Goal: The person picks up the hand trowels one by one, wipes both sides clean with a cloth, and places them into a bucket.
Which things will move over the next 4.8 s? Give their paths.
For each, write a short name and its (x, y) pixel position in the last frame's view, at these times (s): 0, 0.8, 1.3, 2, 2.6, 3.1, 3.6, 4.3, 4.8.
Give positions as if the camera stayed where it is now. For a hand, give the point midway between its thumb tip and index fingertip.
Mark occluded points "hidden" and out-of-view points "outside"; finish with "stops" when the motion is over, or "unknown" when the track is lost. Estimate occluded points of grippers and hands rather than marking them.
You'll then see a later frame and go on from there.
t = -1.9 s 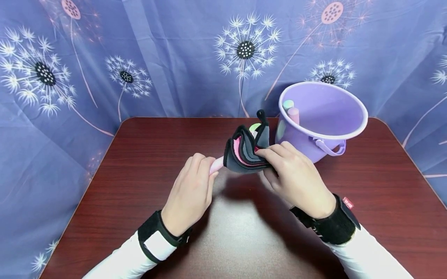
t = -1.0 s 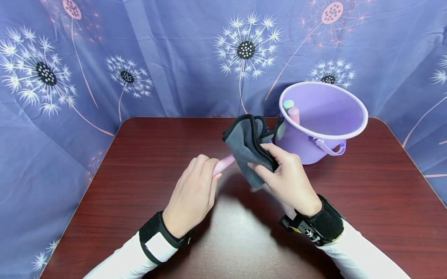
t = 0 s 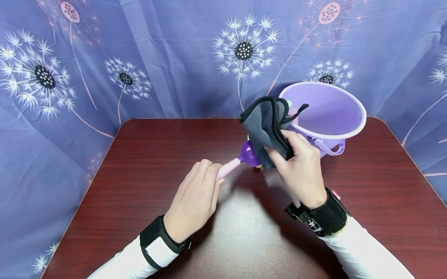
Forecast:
gray and pink cloth: (267, 130) (272, 122) (271, 120) (266, 125) (268, 122) (261, 126) (252, 134) (268, 121) (276, 115)
purple trowel with pink handle: (240, 160) (241, 158) (240, 157) (226, 145) (230, 134) (228, 142) (224, 160) (245, 160) (244, 159)
left hand: (224, 174) (223, 174) (221, 172) (210, 160) (216, 148) (223, 151) (226, 162) (225, 175) (221, 175)
right hand: (273, 140) (286, 132) (289, 130) (283, 137) (287, 133) (281, 137) (271, 141) (288, 131) (294, 128)

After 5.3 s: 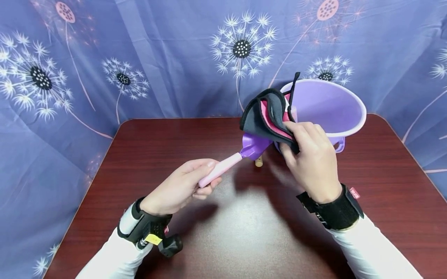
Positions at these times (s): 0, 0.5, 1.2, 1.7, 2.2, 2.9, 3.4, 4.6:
gray and pink cloth: (269, 117) (254, 130) (248, 135) (256, 133) (266, 130) (283, 120) (290, 116) (272, 121)
purple trowel with pink handle: (242, 155) (238, 155) (233, 156) (239, 149) (243, 152) (249, 161) (250, 164) (240, 149)
left hand: (220, 173) (222, 171) (222, 170) (228, 168) (235, 175) (236, 183) (236, 188) (232, 175)
right hand: (287, 130) (271, 142) (264, 147) (265, 147) (270, 142) (286, 131) (293, 128) (276, 137)

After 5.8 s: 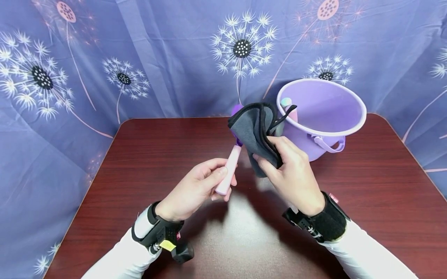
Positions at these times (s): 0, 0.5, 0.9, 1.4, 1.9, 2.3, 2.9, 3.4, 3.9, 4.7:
gray and pink cloth: (258, 134) (260, 140) (271, 132) (281, 125) (285, 118) (275, 117) (259, 130) (252, 142) (248, 151) (263, 136)
purple trowel with pink handle: (237, 147) (238, 150) (242, 153) (240, 155) (246, 157) (250, 160) (246, 155) (231, 166) (215, 172) (230, 152)
left hand: (235, 170) (235, 173) (236, 177) (232, 177) (235, 178) (237, 183) (235, 178) (230, 176) (222, 170) (217, 167)
right hand: (261, 149) (259, 152) (269, 142) (279, 135) (287, 131) (291, 127) (272, 140) (262, 152) (264, 154) (281, 141)

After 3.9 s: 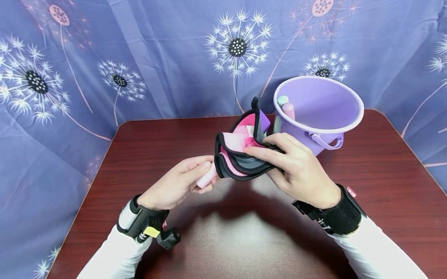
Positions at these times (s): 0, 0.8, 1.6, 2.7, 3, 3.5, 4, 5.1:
gray and pink cloth: (244, 150) (258, 136) (273, 117) (257, 137) (255, 141) (251, 150) (256, 152) (276, 128)
purple trowel with pink handle: (212, 173) (226, 152) (231, 150) (232, 147) (229, 149) (228, 145) (231, 141) (223, 151)
left hand: (218, 171) (214, 167) (212, 170) (225, 167) (225, 166) (224, 163) (224, 162) (208, 169)
right hand: (260, 154) (276, 140) (291, 126) (266, 145) (263, 149) (255, 154) (256, 152) (276, 127)

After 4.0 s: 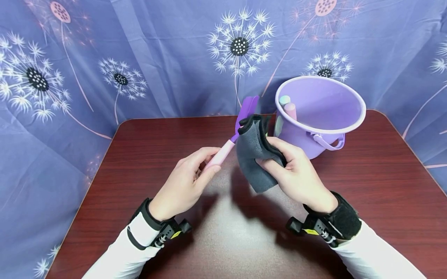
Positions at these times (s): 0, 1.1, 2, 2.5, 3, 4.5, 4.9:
gray and pink cloth: (258, 152) (278, 128) (252, 160) (246, 180) (241, 188) (247, 184) (257, 157)
purple trowel with pink handle: (233, 140) (224, 151) (219, 117) (274, 90) (311, 100) (294, 115) (294, 115)
left hand: (225, 162) (210, 169) (199, 133) (249, 98) (292, 95) (278, 91) (237, 98)
right hand: (257, 151) (278, 127) (263, 165) (258, 181) (258, 193) (262, 187) (269, 162)

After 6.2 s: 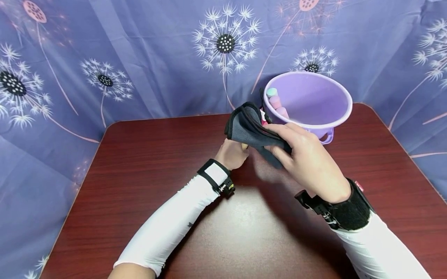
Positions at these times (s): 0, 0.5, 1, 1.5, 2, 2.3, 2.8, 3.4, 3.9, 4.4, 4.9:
gray and pink cloth: (253, 131) (253, 131) (253, 130) (244, 133) (227, 145) (226, 146) (230, 142) (241, 130) (249, 124) (248, 126) (237, 135)
green trowel with wooden handle: (244, 146) (235, 142) (219, 137) (199, 149) (215, 166) (212, 160) (207, 164) (205, 157) (202, 154) (195, 158) (196, 164)
left hand: (248, 149) (235, 140) (212, 143) (203, 154) (208, 165) (208, 167) (216, 170) (212, 164) (207, 162) (207, 163) (212, 165)
right hand: (266, 137) (266, 137) (267, 136) (259, 139) (247, 149) (245, 150) (251, 146) (262, 136) (270, 131) (265, 134) (252, 148)

